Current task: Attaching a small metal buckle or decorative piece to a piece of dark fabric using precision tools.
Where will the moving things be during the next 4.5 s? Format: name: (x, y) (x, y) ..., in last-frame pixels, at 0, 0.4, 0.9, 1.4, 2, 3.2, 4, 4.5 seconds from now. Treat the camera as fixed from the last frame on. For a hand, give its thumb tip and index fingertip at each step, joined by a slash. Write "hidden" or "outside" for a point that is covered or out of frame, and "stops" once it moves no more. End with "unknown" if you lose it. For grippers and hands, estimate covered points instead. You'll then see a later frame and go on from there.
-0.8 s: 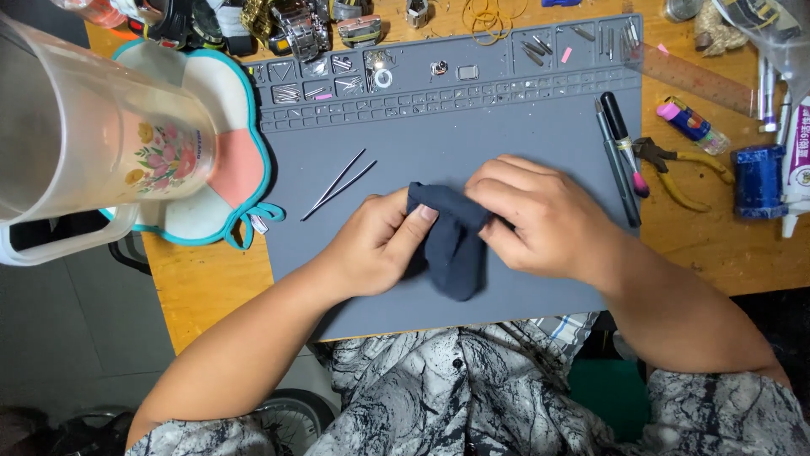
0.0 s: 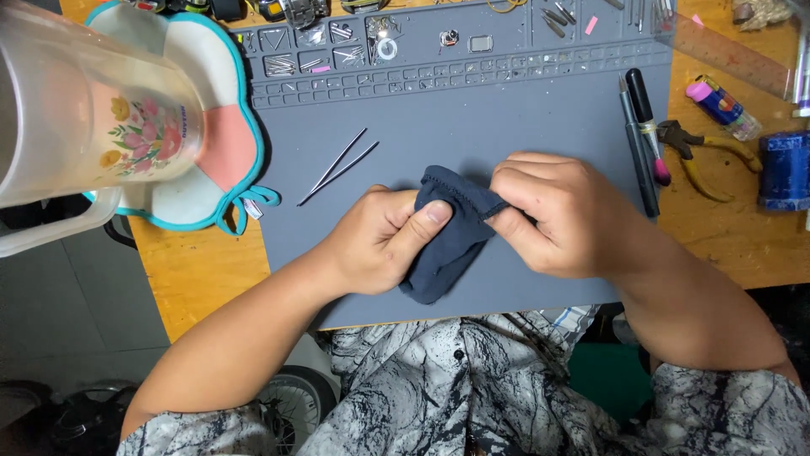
dark navy cloth: (452, 233) (447, 229) (459, 235) (472, 221) (458, 236) (459, 210) (461, 180) (449, 176)
small metal buckle: hidden hidden hidden hidden hidden (525, 174) (522, 151) (447, 187)
left hand: (438, 201)/(427, 248) (433, 200)/(419, 251) (445, 207)/(435, 230) (441, 207)/(467, 161) (452, 221)/(453, 133) (417, 180)/(432, 138) (391, 192)/(427, 130) (415, 187)/(403, 130)
right hand: (497, 190)/(517, 220) (496, 198)/(534, 231) (511, 210)/(557, 222) (494, 204)/(490, 199) (451, 221)/(450, 203) (551, 174)/(530, 139) (542, 140)/(519, 138) (463, 172)/(459, 163)

